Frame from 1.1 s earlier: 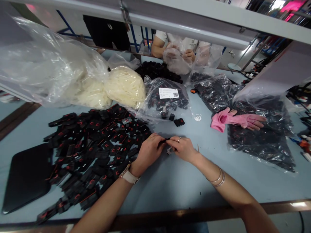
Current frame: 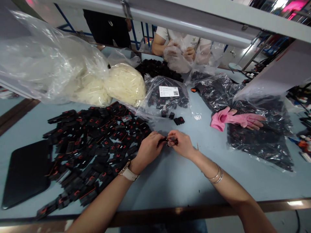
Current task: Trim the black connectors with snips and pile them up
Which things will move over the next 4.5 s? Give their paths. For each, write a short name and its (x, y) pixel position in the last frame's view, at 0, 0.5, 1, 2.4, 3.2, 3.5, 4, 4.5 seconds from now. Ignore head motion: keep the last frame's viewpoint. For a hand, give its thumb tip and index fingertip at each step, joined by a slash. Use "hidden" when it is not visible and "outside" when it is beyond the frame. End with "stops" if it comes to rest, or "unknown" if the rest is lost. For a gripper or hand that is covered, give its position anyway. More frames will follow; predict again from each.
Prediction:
metal thread snips: (173, 141) (172, 145) (177, 140) (178, 141) (181, 140) (179, 140) (179, 140) (183, 138)
right hand: (172, 142)/(168, 136) (172, 141)/(167, 141) (174, 137)/(170, 136) (172, 135)/(171, 141) (177, 133)/(174, 139) (174, 134)/(172, 140) (174, 134)/(173, 140) (180, 130)/(177, 138)

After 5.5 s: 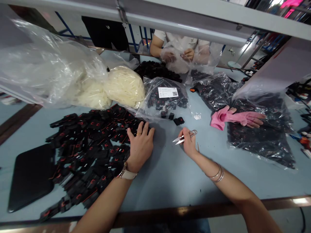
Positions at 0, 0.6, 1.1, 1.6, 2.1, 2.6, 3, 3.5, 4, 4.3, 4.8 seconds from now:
metal thread snips: (185, 137) hidden hidden hidden (171, 133) (167, 136) (176, 137) (202, 118) stops
handful of black connectors: hidden hidden hidden (175, 125) (183, 122) stops
left hand: (151, 136)/(157, 131) (158, 140)/(164, 134) (158, 141)/(164, 135) (159, 140)/(164, 134) (155, 139)/(162, 132) (150, 133)/(157, 128) (167, 144)/(168, 140) (167, 145)/(169, 142) stops
right hand: (184, 127)/(180, 138) (180, 118)/(172, 111) (155, 108)/(147, 103) (176, 122)/(167, 120) (170, 133)/(171, 131) (170, 138)/(169, 134) (172, 138)/(170, 131) (200, 118)/(201, 121) stops

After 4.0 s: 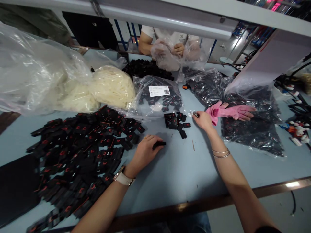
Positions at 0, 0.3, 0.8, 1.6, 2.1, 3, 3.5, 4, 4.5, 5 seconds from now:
metal thread snips: (196, 115) (196, 115) (196, 115) (181, 125) (167, 140) (167, 143) (172, 134) (169, 136) (175, 130) (172, 135)
right hand: (194, 115)/(195, 118) (195, 117)/(195, 120) (194, 116)/(195, 119) (174, 129)/(175, 130) (165, 142)/(161, 142) (167, 143)/(159, 143) (166, 135)/(162, 136) (162, 141)/(163, 136) (169, 135)/(169, 133) (171, 136)/(169, 138)

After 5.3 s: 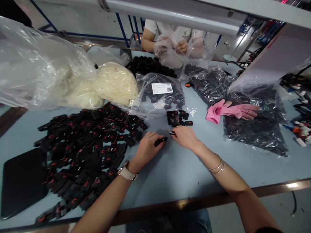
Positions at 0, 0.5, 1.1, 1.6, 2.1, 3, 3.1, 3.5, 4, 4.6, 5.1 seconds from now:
right hand: (173, 134)/(174, 136) (164, 139)/(165, 141) (165, 139)/(166, 141) (165, 141)/(164, 139) (177, 119)/(169, 132) (170, 132)/(166, 140) (169, 132)/(166, 141) (167, 132)/(165, 141) (174, 132)/(169, 140) (170, 133)/(167, 142) (172, 131)/(167, 140)

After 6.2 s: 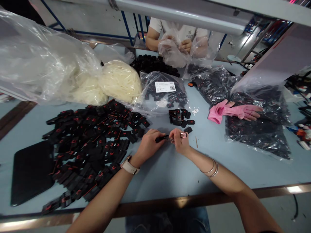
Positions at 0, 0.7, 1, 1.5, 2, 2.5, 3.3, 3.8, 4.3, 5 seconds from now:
metal thread snips: (178, 136) (201, 117) (197, 113) (191, 127) (179, 129) (200, 116) (201, 115) (197, 118) (187, 125) (175, 137)
black connector: (188, 130) (188, 130) (188, 130) (186, 132) (165, 134) (164, 134) (164, 134) (164, 134) (163, 135) (161, 135)
left hand: (164, 139)/(165, 136) (135, 123)/(138, 116) (149, 127)/(152, 121) (157, 131)/(159, 128) (164, 136)/(164, 134) (162, 135)/(163, 134) stops
right hand: (175, 129)/(170, 138) (195, 112)/(195, 110) (191, 110)/(193, 112) (185, 134)/(187, 128) (171, 132)/(174, 129) (199, 116)/(197, 115) (200, 116)/(197, 113) (197, 116)/(194, 114) (176, 125)/(180, 122) (166, 134)/(168, 135)

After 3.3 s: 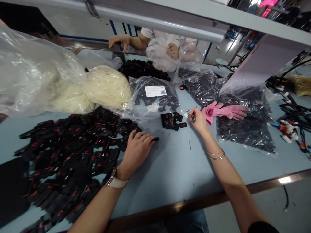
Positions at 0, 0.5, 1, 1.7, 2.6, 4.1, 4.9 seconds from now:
metal thread snips: (193, 117) (189, 120) (179, 128) (168, 141) (166, 142) (170, 137) (166, 138)
right hand: (192, 119)/(189, 115) (189, 118)/(186, 116) (168, 129)/(172, 126) (158, 139)/(161, 140) (160, 141)/(159, 143) (160, 138)/(163, 137) (158, 139)/(160, 138)

